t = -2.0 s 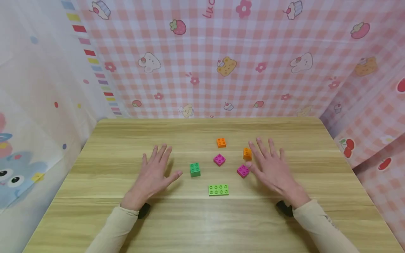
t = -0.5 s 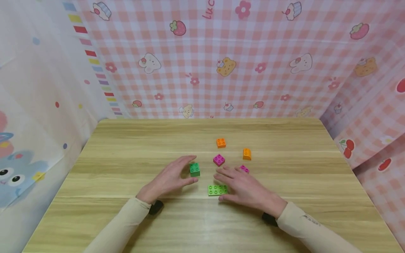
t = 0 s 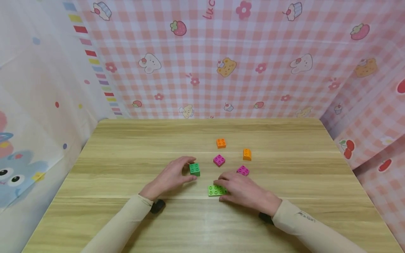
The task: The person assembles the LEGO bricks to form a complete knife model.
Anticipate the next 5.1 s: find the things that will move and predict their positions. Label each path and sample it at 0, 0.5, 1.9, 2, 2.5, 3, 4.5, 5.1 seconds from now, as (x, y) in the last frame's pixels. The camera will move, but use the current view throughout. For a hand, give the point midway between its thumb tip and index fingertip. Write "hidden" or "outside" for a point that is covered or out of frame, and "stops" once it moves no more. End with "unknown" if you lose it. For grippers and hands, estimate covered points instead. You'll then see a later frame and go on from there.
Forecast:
dark green square brick: (195, 169) (195, 172) (212, 186) (213, 186) (213, 186) (213, 188) stops
lime green rectangular plate: (218, 190) (221, 188) (228, 174) (228, 174) (226, 176) (220, 180) (214, 183) (213, 184)
left hand: (196, 167) (195, 172) (211, 184) (212, 185) (212, 183) (208, 180) stops
right hand: (215, 189) (220, 186) (225, 174) (226, 174) (224, 175) (218, 179) (212, 182) (212, 182)

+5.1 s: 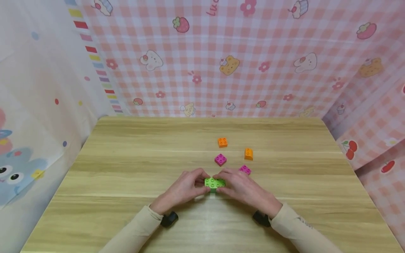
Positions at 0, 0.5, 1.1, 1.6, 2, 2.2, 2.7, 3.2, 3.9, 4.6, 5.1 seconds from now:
magenta square brick: (245, 171) (245, 171) (245, 171) (244, 172) (244, 171) (241, 170) (234, 170) (226, 173) (219, 178) (215, 182) (215, 182)
right hand: (214, 182) (225, 173) (238, 168) (239, 169) (239, 168) (238, 167) (231, 169) (224, 171) (216, 175) (212, 180) (212, 181)

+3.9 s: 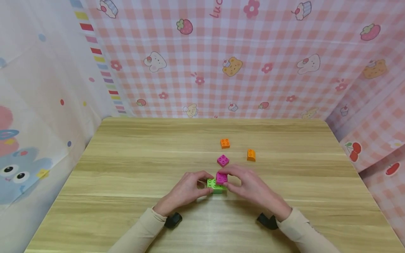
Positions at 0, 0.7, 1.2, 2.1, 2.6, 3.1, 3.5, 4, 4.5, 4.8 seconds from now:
right hand: (219, 176) (215, 181) (215, 182) (222, 165) (221, 157) (219, 157) (219, 158) (222, 156) (225, 158) (225, 162)

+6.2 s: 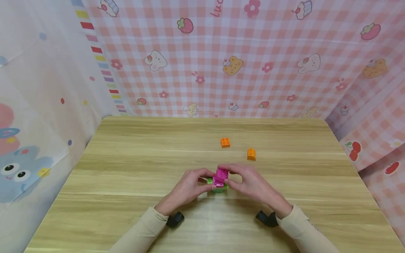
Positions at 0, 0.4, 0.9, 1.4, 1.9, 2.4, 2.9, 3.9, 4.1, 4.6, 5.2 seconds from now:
right hand: (220, 172) (218, 175) (217, 176) (216, 179) (216, 179) (216, 178) (221, 167) (226, 142) (225, 140) stops

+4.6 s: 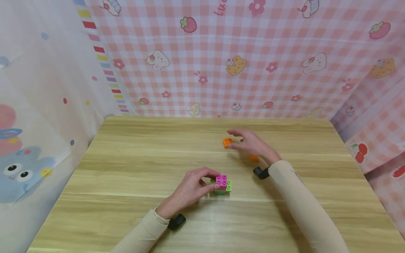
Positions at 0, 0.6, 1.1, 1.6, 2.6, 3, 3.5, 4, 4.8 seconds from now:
orange square brick: (228, 143) (228, 143) (227, 143) (227, 143) (229, 139) (230, 141) (232, 149) (231, 159) (226, 171)
right hand: (226, 138) (225, 141) (225, 142) (225, 141) (227, 138) (228, 140) (230, 148) (229, 158) (224, 170)

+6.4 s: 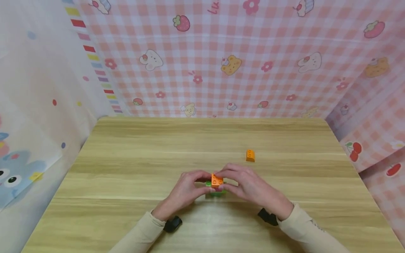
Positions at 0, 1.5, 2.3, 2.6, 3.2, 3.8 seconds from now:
right hand: (215, 180) (249, 155) (249, 150) stops

